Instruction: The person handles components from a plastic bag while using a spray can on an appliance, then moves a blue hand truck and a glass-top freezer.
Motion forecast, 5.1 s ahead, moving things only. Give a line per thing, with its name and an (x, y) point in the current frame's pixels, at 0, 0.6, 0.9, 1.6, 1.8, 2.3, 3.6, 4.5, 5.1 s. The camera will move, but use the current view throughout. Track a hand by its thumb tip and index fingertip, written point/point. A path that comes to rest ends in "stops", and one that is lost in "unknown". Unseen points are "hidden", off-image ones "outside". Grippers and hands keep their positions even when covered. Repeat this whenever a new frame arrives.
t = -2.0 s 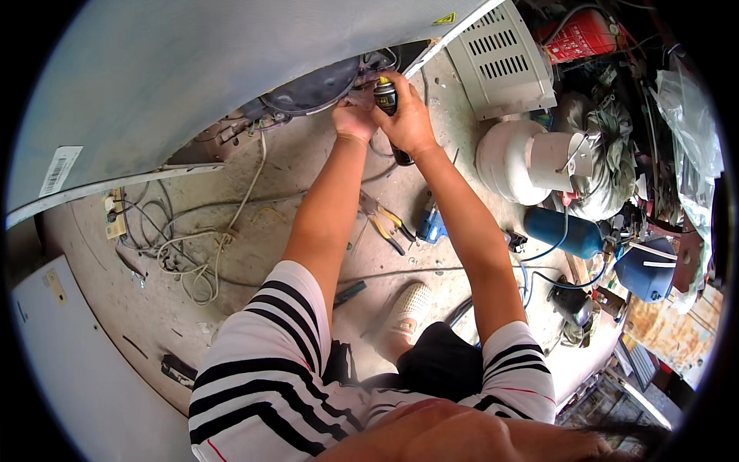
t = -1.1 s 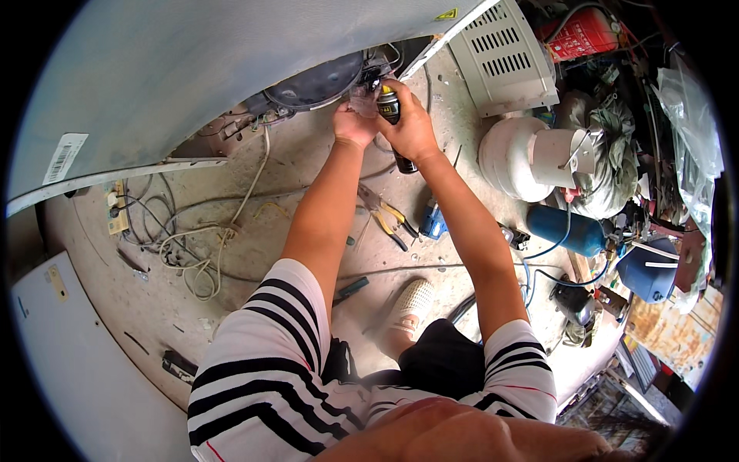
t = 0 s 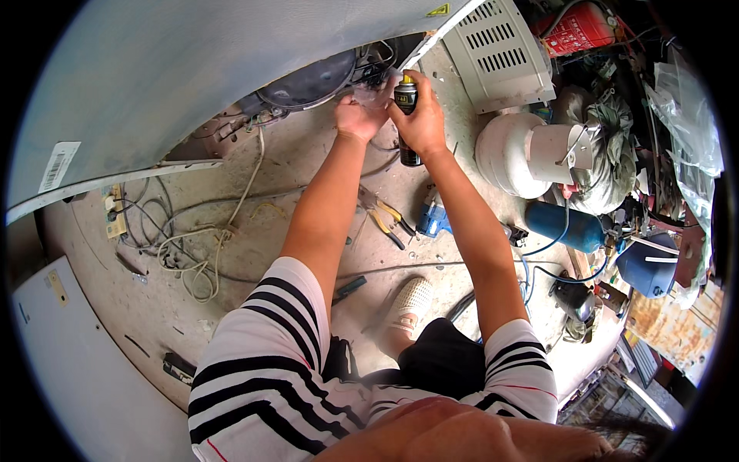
black spray can with yellow nozzle: (408, 118) (407, 112) (404, 115) (404, 121) (407, 125) (412, 131) (419, 139) (429, 145) (433, 149)
clear plastic bag with black patch: (373, 91) (372, 90) (372, 90) (367, 92) (369, 91) (370, 90) (377, 91) (379, 89) (383, 106)
left hand: (356, 89)/(376, 69) (354, 82)/(372, 63) (352, 84)/(371, 65) (352, 90)/(368, 72) (351, 87)/(368, 68) (345, 82)/(368, 67) (354, 102)/(365, 84) (378, 95)/(378, 83) (385, 117)/(390, 99)
right hand: (394, 102)/(410, 73) (394, 94)/(411, 65) (391, 100)/(408, 69) (390, 108)/(406, 75) (393, 112)/(408, 81) (397, 117)/(412, 86) (404, 124)/(421, 94) (412, 131)/(430, 100) (417, 133)/(436, 102)

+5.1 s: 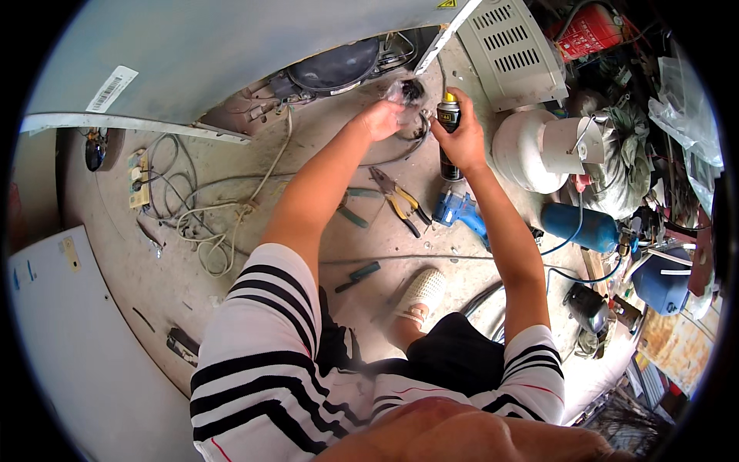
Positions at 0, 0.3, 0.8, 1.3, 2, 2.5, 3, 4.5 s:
black spray can with yellow nozzle: (449, 134) (449, 139) (424, 137) (399, 139) (341, 133) (346, 132) (346, 133) (358, 145)
clear plastic bag with black patch: (405, 97) (341, 138) (290, 138) (291, 125) (296, 117) (296, 114) (297, 117) (285, 121)
left hand: (406, 107)/(412, 91) (333, 146)/(348, 128) (284, 150)/(295, 123) (283, 142)/(296, 107) (289, 133)/(304, 99) (290, 131)/(305, 97) (288, 134)/(303, 99) (283, 140)/(297, 102)
right hand: (435, 119)/(453, 91) (434, 125)/(448, 93) (407, 124)/(418, 89) (381, 131)/(387, 95) (327, 133)/(323, 102) (332, 131)/(330, 101) (334, 131)/(330, 100) (347, 147)/(342, 115)

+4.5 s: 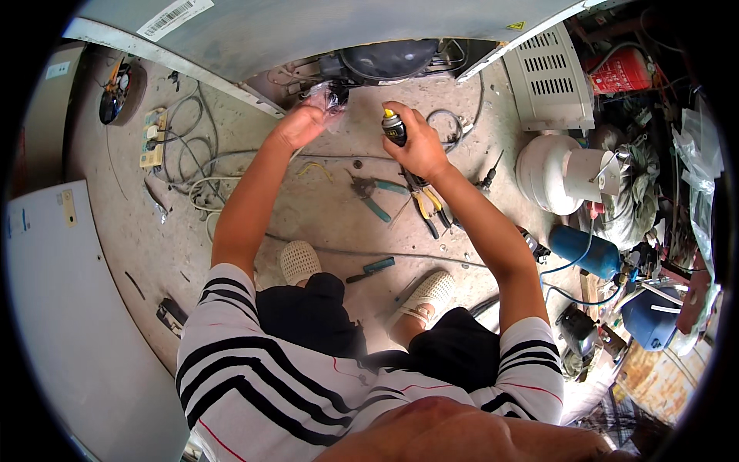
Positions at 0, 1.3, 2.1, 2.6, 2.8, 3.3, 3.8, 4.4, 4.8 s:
black spray can with yellow nozzle: (401, 140) (423, 157) (426, 162) (428, 165) (430, 165) (447, 174) (546, 218) (550, 234) (552, 236)
clear plastic bag with black patch: (327, 102) (348, 105) (348, 105) (337, 115) (337, 120) (335, 133) (377, 160) (393, 175) (413, 183)
left hand: (322, 120)/(341, 85) (340, 117)/(357, 89) (340, 115)/(353, 90) (329, 132)/(343, 101) (329, 135)/(344, 106) (325, 149)/(342, 119) (362, 175)/(385, 144) (377, 185)/(406, 154) (395, 195)/(425, 157)
right hand: (389, 139)/(391, 107) (408, 149)/(410, 117) (410, 153)/(411, 120) (414, 155)/(415, 123) (415, 156)/(417, 124) (428, 169)/(434, 133) (535, 214)/(562, 204) (551, 231)/(560, 237) (473, 230)/(474, 215)

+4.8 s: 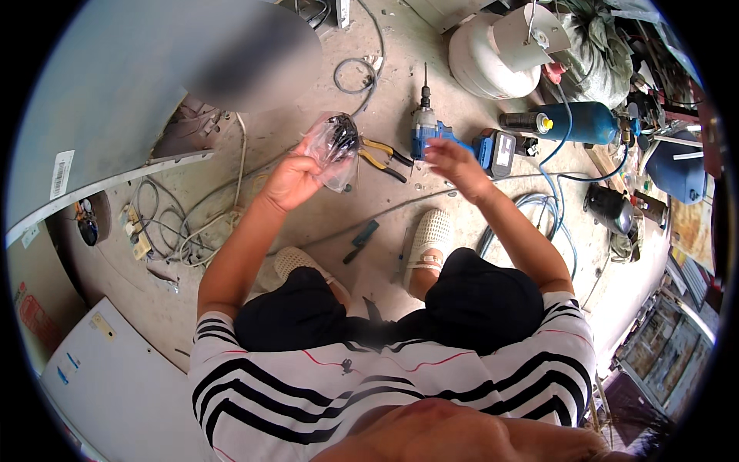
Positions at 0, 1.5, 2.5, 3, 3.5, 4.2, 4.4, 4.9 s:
clear plastic bag with black patch: (333, 148) (364, 151) (355, 156) (356, 176) (375, 166) (363, 194) (427, 131) (550, 100)
left hand: (318, 169)/(333, 117) (322, 149)/(330, 146) (326, 162)/(321, 157) (327, 161)/(326, 158) (359, 195)/(361, 190) (363, 195)/(362, 182) (366, 194)/(368, 175) (362, 202)/(369, 189)
right hand: (432, 158)/(429, 142) (402, 153)/(392, 140) (390, 167)/(391, 157) (383, 193)/(381, 191) (384, 164)/(382, 159) (378, 198)/(377, 191) (431, 146)/(432, 140) (542, 106)/(548, 103)

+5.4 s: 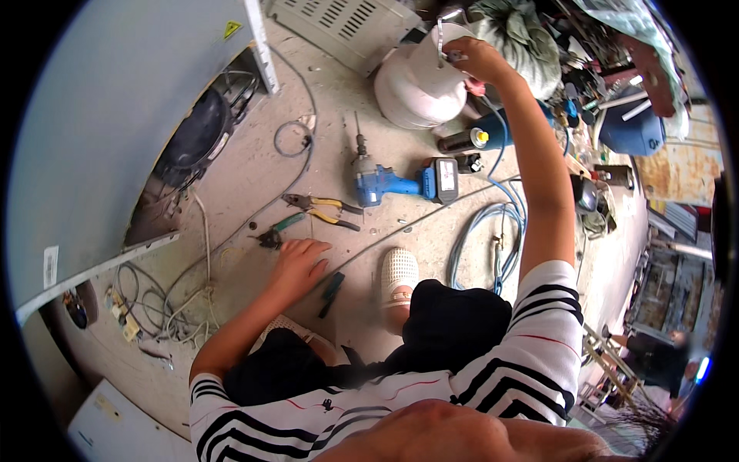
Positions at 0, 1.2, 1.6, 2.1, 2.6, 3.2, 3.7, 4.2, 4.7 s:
left hand: (324, 263)/(327, 248) (325, 266)/(330, 252) (326, 259)/(332, 247) (330, 250)/(335, 237) (319, 227)/(328, 203) (354, 273)/(358, 220) (347, 265)/(341, 226) (350, 256)/(346, 222) (342, 246)/(337, 212)
right hand: (456, 66)/(444, 51) (467, 64)/(454, 47) (465, 63)/(455, 49) (464, 64)/(457, 52) (440, 66)/(446, 57) (572, 129)/(570, 108) (571, 118)/(565, 99) (562, 98)/(571, 118) (571, 121)/(569, 102)

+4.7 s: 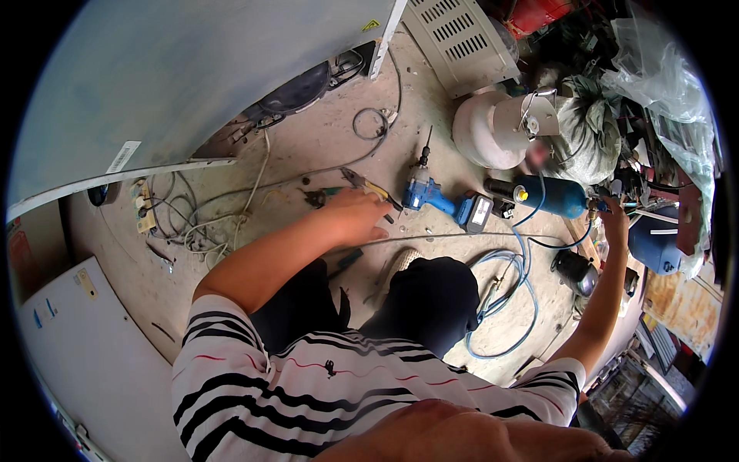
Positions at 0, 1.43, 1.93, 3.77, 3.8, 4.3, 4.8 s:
left hand: (382, 234)/(387, 205) (371, 243)/(378, 212) (395, 242)/(407, 207) (355, 398)/(354, 386) (375, 400)/(373, 383) (174, 305)/(175, 291) outside
right hand: (600, 214)/(606, 197) (523, 128)/(525, 113) (528, 129)/(533, 118) (571, 400)/(567, 382) (602, 391)/(596, 369) outside outside

